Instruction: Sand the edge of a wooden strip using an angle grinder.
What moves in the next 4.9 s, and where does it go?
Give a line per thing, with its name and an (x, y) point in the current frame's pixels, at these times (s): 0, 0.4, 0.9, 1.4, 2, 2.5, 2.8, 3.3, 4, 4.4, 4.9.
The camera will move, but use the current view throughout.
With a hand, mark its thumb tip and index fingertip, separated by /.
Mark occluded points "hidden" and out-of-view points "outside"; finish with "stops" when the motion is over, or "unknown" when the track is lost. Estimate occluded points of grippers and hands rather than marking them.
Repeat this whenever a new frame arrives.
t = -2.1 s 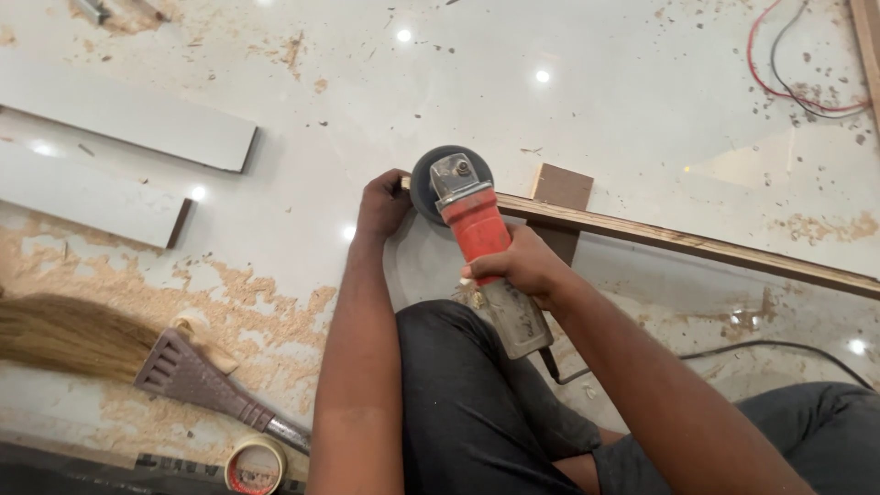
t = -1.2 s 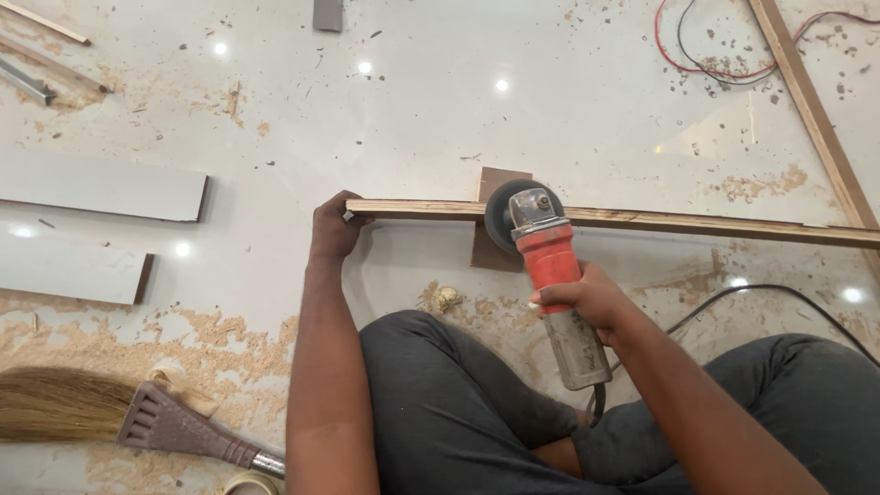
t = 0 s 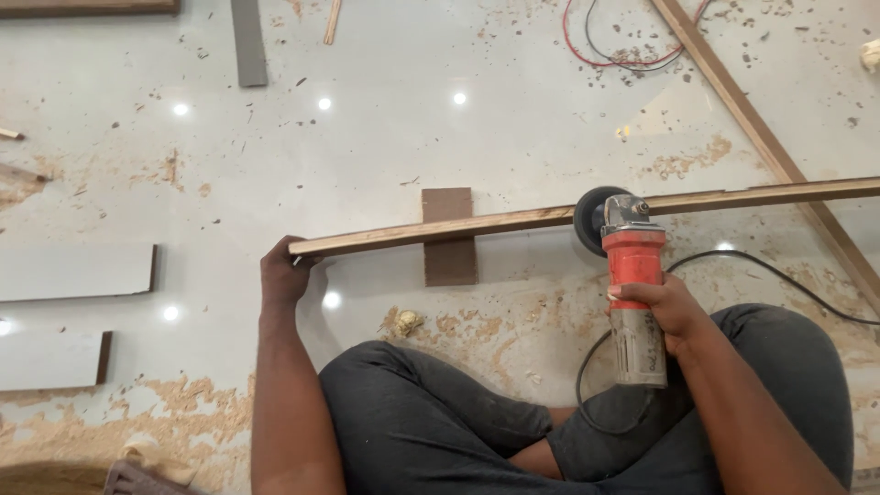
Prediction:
red and grey angle grinder: (634, 275) (699, 296) (877, 340) (770, 179) (586, 237) (541, 239) (553, 251) (603, 250) (554, 247) (652, 234) (561, 251)
long plywood strip: (612, 213) (617, 215) (659, 190) (626, 160) (559, 188) (546, 198) (572, 196) (583, 197) (595, 194) (586, 196) (598, 193)
left hand: (316, 255)/(309, 247) (318, 257)/(311, 246) (363, 235)/(312, 202) (471, 192)/(442, 149) (415, 211)/(425, 200) (405, 226)/(409, 210) (410, 226)/(414, 213) (407, 228)/(408, 213) stops
right hand: (616, 291)/(617, 282) (687, 311)/(674, 295) (850, 362)/(809, 340) (741, 222)/(728, 196) (579, 267)/(569, 244) (535, 267)/(531, 243) (543, 274)/(542, 254) (589, 267)/(589, 256) (546, 267)/(548, 247) (632, 250)/(632, 239) (553, 272)/(555, 249)

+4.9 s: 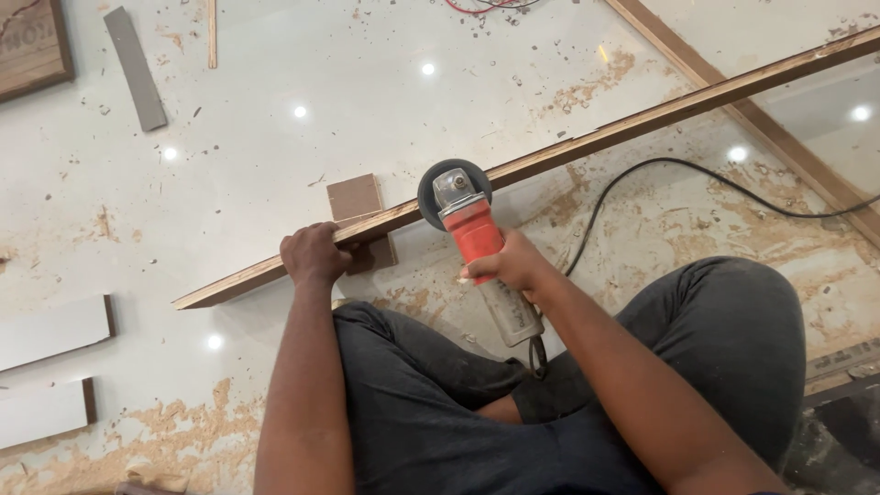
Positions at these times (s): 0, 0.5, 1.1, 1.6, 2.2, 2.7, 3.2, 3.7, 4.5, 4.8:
red and grey angle grinder: (480, 246) (564, 219) (560, 217) (512, 232) (555, 226) (486, 244) (439, 256) (471, 240) (522, 220) (548, 211)
long plywood strip: (533, 164) (528, 169) (524, 170) (528, 168) (526, 170) (511, 175) (496, 176) (503, 174) stops
right hand: (470, 273)/(478, 244) (544, 239)/(551, 221) (538, 243)/(545, 221) (496, 254)/(503, 237) (537, 247)/(543, 231) (471, 267)/(479, 249) (424, 283)/(431, 255) (456, 264)/(464, 243) (504, 244)/(514, 230) (525, 232)/(537, 217)

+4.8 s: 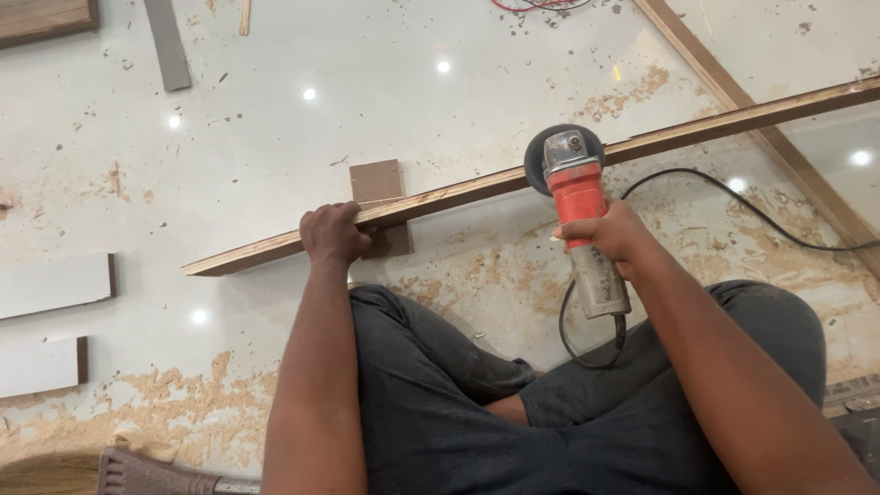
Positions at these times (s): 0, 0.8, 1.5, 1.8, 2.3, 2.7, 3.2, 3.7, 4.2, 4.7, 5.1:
red and grey angle grinder: (582, 214) (656, 194) (460, 233) (500, 225) (568, 209) (625, 200) (677, 195) (516, 231) (490, 241) (622, 211) (564, 236)
long plywood strip: (539, 173) (543, 172) (522, 172) (530, 171) (547, 167) (555, 165) (561, 165) (531, 172) (532, 173) (548, 169) (569, 165)
left hand: (365, 230)/(356, 222) (367, 229)/(356, 219) (362, 228)/(364, 219) (364, 226)/(366, 218) (375, 224)/(369, 214) (377, 224)/(370, 208) (373, 225)/(369, 208) (360, 229)/(344, 171) (358, 226)/(349, 175) (364, 227)/(355, 185) (386, 228)/(366, 214)
right hand: (557, 233)/(568, 219) (632, 210)/(636, 202) (450, 261)/(460, 232) (482, 248)/(491, 229) (547, 229)/(558, 214) (601, 215)/(609, 205) (655, 205)/(655, 200) (507, 254)/(510, 228) (478, 263)/(483, 241) (605, 226)/(605, 214) (556, 253)/(557, 231)

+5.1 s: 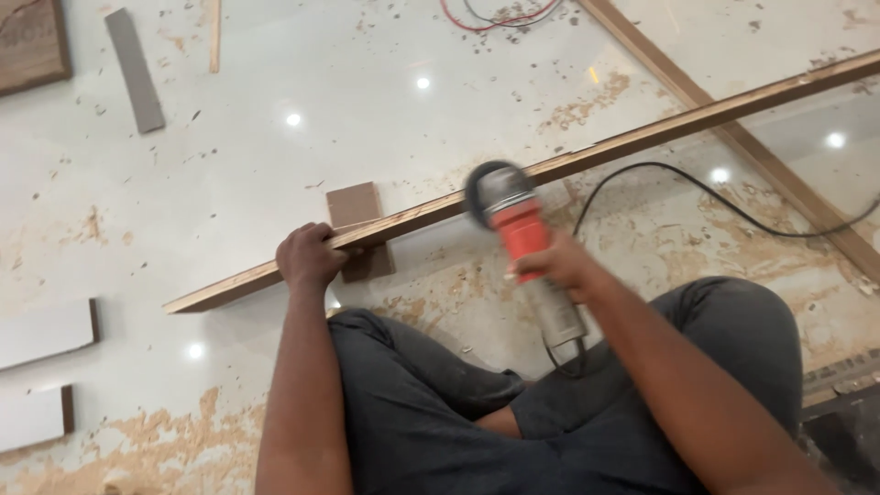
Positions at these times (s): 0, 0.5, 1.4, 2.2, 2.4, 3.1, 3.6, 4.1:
red and grey angle grinder: (527, 247) (593, 216) (608, 215) (604, 221) (617, 217) (448, 261) (512, 247) (647, 211)
long plywood strip: (528, 177) (531, 179) (526, 178) (523, 180) (518, 180) (489, 189) (511, 183) (537, 176)
left hand: (354, 252)/(333, 239) (359, 252)/(332, 243) (356, 253)/(329, 245) (352, 252)/(327, 242) (353, 251)/(330, 240) (326, 254)/(318, 215) (328, 254)/(321, 215) (339, 258)/(320, 226)
right hand: (519, 265)/(520, 242) (571, 236)/(576, 222) (584, 232)/(588, 222) (585, 239)/(591, 229) (598, 229)/(598, 219) (441, 286)/(445, 262) (499, 269)/(503, 251) (625, 218)/(623, 212)

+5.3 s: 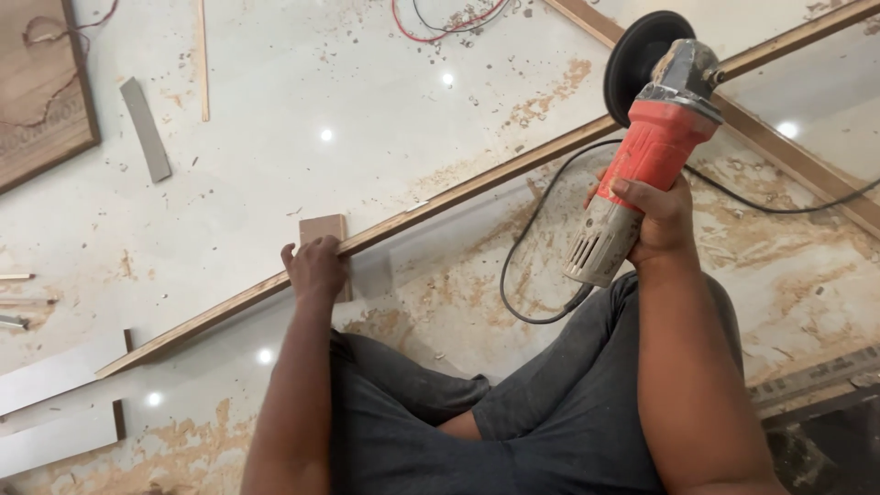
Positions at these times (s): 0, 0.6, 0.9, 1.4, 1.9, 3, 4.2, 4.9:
red and grey angle grinder: (649, 154) (635, 162) (620, 164) (606, 164) (469, 259) (472, 262) (534, 231) (466, 263)
long plywood strip: (451, 197) (457, 192) (458, 193) (460, 195) (422, 221) (408, 229) (404, 232) (422, 230)
left hand: (351, 257)/(340, 244) (442, 198)/(445, 190) (442, 197)/(443, 194) (437, 211)/(424, 184) (346, 276)/(301, 243) (333, 272)/(335, 260) (338, 272)/(336, 261) (347, 274)/(340, 263)
right hand: (622, 184)/(618, 163) (611, 190)/(606, 170) (598, 191)/(592, 173) (583, 195)/(578, 174) (460, 288)/(465, 255) (459, 290)/(470, 263) (515, 256)/(525, 236) (456, 290)/(465, 261)

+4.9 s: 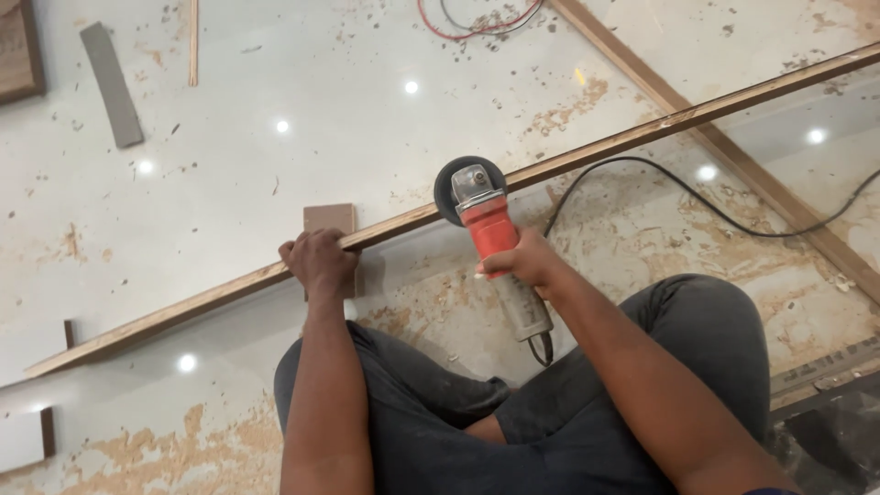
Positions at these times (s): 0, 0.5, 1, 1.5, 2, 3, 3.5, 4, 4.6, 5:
red and grey angle grinder: (494, 242) (617, 201) (518, 241) (582, 215) (656, 226) (544, 267) (479, 278) (415, 281) (545, 236) (453, 255)
long plywood strip: (433, 213) (441, 209) (442, 204) (431, 206) (421, 198) (320, 250) (308, 260) (311, 256) (335, 246) (331, 245)
left hand: (351, 249)/(343, 237) (351, 249)/(345, 238) (353, 244)/(343, 236) (352, 243)/(344, 233) (353, 230)/(348, 222) (263, 284)/(248, 272) (262, 240)/(260, 271) (261, 257)/(264, 269) (270, 254)/(273, 264) (269, 254)/(273, 264)
right hand: (485, 266)/(489, 241) (596, 214)/(601, 206) (509, 269)/(513, 242) (567, 233)/(568, 222) (646, 241)/(633, 233) (535, 297)/(529, 280) (471, 312)/(473, 284) (406, 314)/(416, 279) (526, 256)/(529, 241) (439, 283)/(454, 257)

